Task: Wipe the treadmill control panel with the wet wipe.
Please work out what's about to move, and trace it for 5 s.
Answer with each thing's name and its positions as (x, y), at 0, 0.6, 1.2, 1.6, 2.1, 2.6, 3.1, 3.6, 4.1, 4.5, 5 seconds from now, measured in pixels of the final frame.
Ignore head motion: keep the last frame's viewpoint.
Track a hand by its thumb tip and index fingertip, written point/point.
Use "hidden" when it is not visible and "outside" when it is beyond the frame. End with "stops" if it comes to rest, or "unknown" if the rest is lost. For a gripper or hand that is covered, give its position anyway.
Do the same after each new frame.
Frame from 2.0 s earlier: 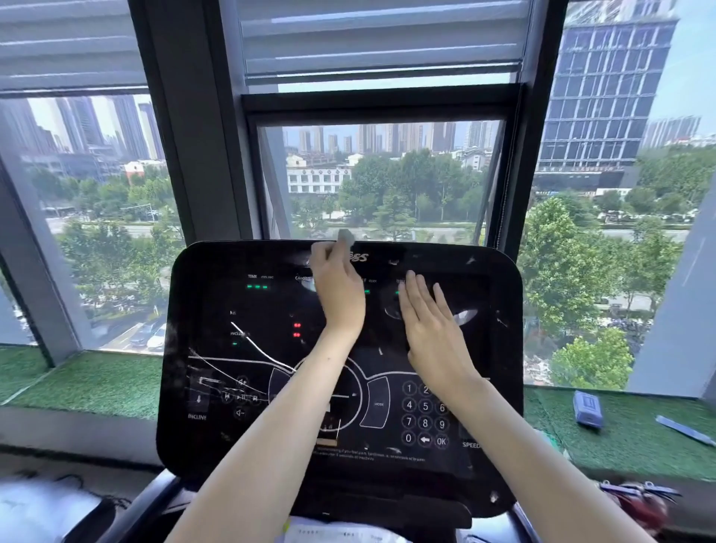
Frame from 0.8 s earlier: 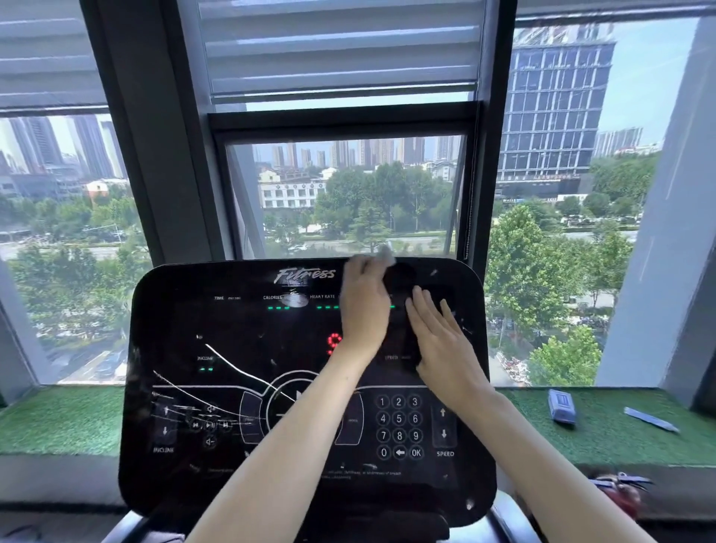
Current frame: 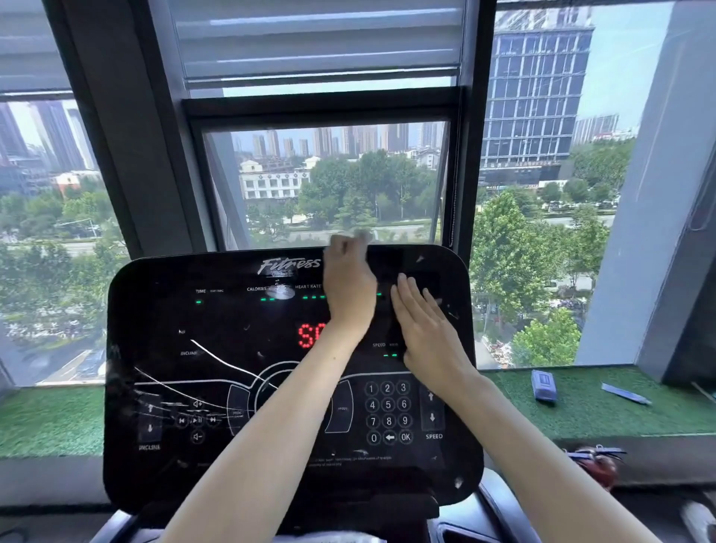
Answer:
white wet wipe: (361, 237) (400, 231) (409, 230) (428, 242) (422, 234) (466, 293) (450, 268) (453, 300) (443, 297) (459, 347) (467, 322)
left hand: (360, 248)/(369, 237) (396, 243)/(403, 235) (401, 238)/(407, 236) (420, 251)/(430, 244) (409, 241)/(421, 236) (439, 303)/(459, 296) (420, 287)/(452, 250) (438, 329)/(468, 303) (442, 314)/(454, 287) (434, 352)/(465, 335) (438, 342)/(469, 320)
right hand: (417, 342)/(397, 284) (466, 329)/(450, 271) (474, 330)/(453, 272) (475, 331)/(451, 277) (476, 329)/(453, 272) (484, 386)/(465, 330) (482, 387)/(463, 330) (485, 392)/(463, 332) (485, 391)/(464, 335) (493, 427)/(466, 365) (492, 431)/(467, 368)

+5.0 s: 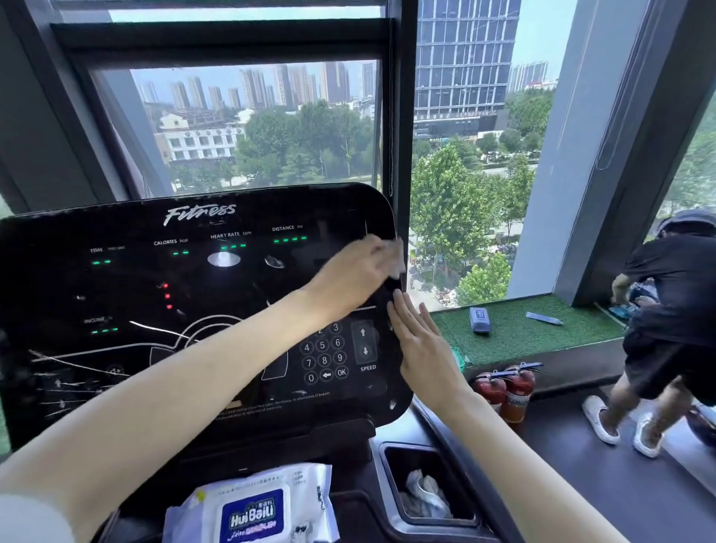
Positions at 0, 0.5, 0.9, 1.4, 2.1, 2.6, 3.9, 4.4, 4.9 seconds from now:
white wet wipe: (393, 257) (386, 237) (396, 261) (402, 284) (401, 296) (417, 354) (404, 405) (399, 398) (398, 416)
left hand: (367, 280)/(394, 256) (361, 256)/(379, 236) (362, 282)/(390, 264) (370, 296)/(403, 281) (376, 323)/(403, 295) (405, 382)/(415, 363) (377, 408)/(386, 407) (382, 393)/(385, 403) (402, 415)/(393, 424)
right hand: (419, 355)/(395, 301) (421, 351)/(395, 298) (426, 401)/(407, 339) (427, 407)/(403, 346) (427, 417)/(405, 374) (423, 424)/(400, 378) (455, 371)/(447, 360) (447, 371)/(443, 359) (440, 379)/(435, 366)

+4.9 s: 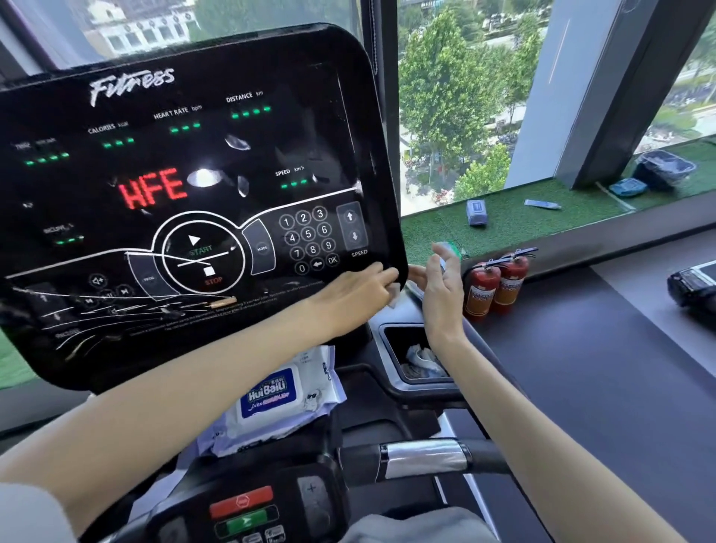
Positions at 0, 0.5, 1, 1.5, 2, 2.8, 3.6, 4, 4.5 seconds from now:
white wet wipe: (393, 294) (317, 303) (162, 351) (37, 392) outside (38, 226) outside outside outside
left hand: (396, 293)/(387, 303) (309, 306)/(307, 310) (137, 355)/(161, 352) (38, 380)/(16, 403) outside (13, 229)/(44, 246) (13, 203)/(4, 168) outside outside
right hand: (433, 255)/(428, 245) (370, 300)/(361, 277) (209, 365)/(189, 339) (157, 373)/(138, 364) (8, 330)/(12, 302) (55, 229)/(57, 227) (132, 246)/(97, 197) (127, 241)/(76, 185) (123, 240)/(64, 180)

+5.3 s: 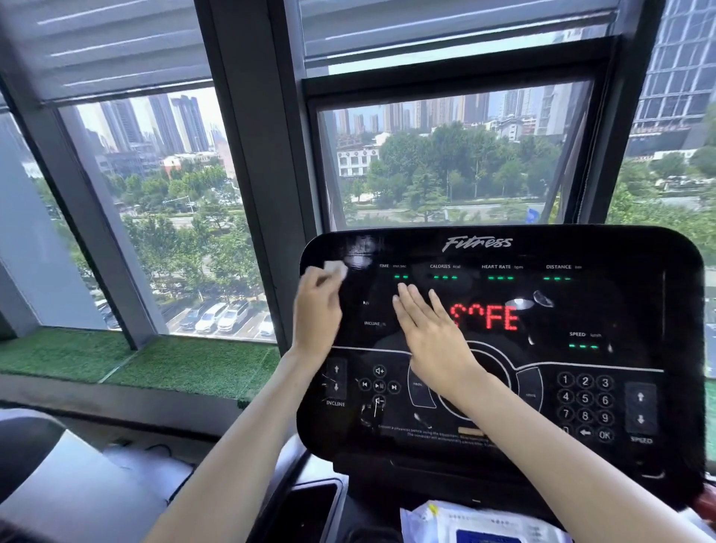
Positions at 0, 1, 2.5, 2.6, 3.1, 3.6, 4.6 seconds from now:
white wet wipe: (333, 272) (376, 297) (343, 313) (336, 312) (419, 330) (381, 305) (383, 268)
left hand: (333, 288)/(340, 276) (367, 314)/(375, 299) (337, 333)/(344, 305) (338, 336)/(341, 306) (403, 353)/(423, 323) (385, 331)/(390, 297) (381, 295)/(392, 264)
right hand: (424, 358)/(406, 304) (430, 348)/(402, 295) (434, 336)/(399, 287) (451, 342)/(415, 287) (496, 366)/(477, 313) (501, 369)/(479, 315) (495, 374)/(476, 315)

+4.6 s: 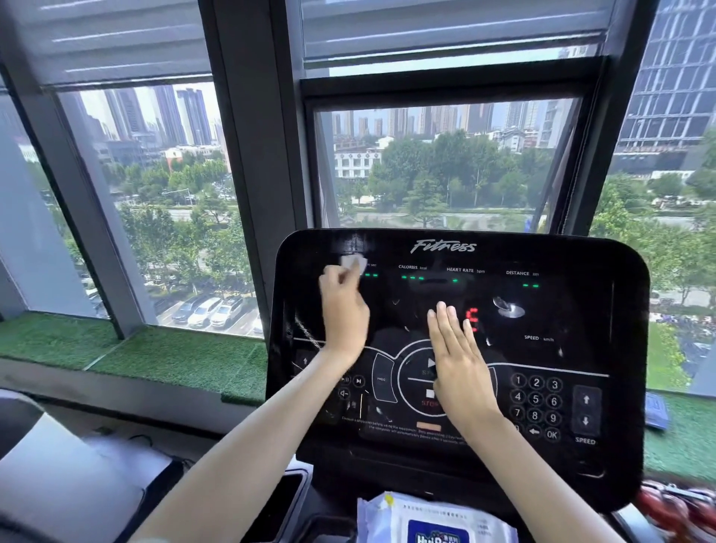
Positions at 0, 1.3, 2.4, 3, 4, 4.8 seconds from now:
white wet wipe: (354, 265) (387, 298) (435, 280) (465, 297) (470, 334) (462, 303)
left hand: (351, 291)/(363, 262) (372, 321)/(394, 297) (414, 303)/(441, 275) (437, 313)/(470, 295) (433, 343)/(471, 332) (437, 331)/(465, 314)
right hand: (454, 371)/(439, 315) (460, 361)/(440, 311) (500, 378)/(487, 310) (525, 389)/(514, 328) stops

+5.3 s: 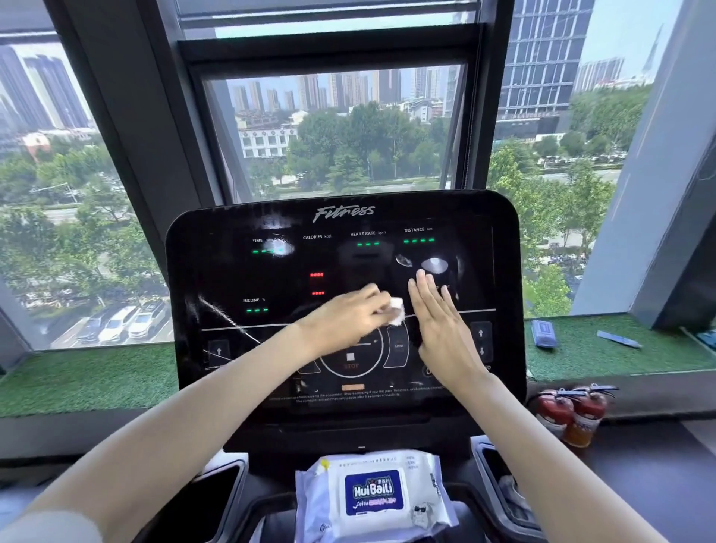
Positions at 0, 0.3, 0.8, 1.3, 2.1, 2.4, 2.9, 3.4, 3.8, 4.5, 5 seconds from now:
white wet wipe: (395, 311) (396, 310) (371, 233) (400, 252) (408, 256) (389, 239) (410, 257) (454, 221) (455, 239) (457, 262) (456, 265)
left hand: (351, 324)/(391, 307) (360, 321)/(391, 309) (360, 259)/(379, 235) (372, 274)/(399, 251) (383, 286)/(411, 259) (374, 273)/(396, 246) (389, 269)/(409, 256) (433, 236)/(457, 218) (430, 257)/(458, 238) (431, 277)/(464, 262) (428, 279)/(457, 267)
right hand: (437, 333)/(417, 279) (437, 333)/(417, 280) (435, 335)/(417, 280) (461, 318)/(446, 263) (462, 321)/(446, 265) (461, 322)/(445, 266) (463, 321)/(443, 266) (459, 327)/(444, 269) (473, 367)/(455, 311) (477, 366)/(465, 310) (484, 357)/(467, 303)

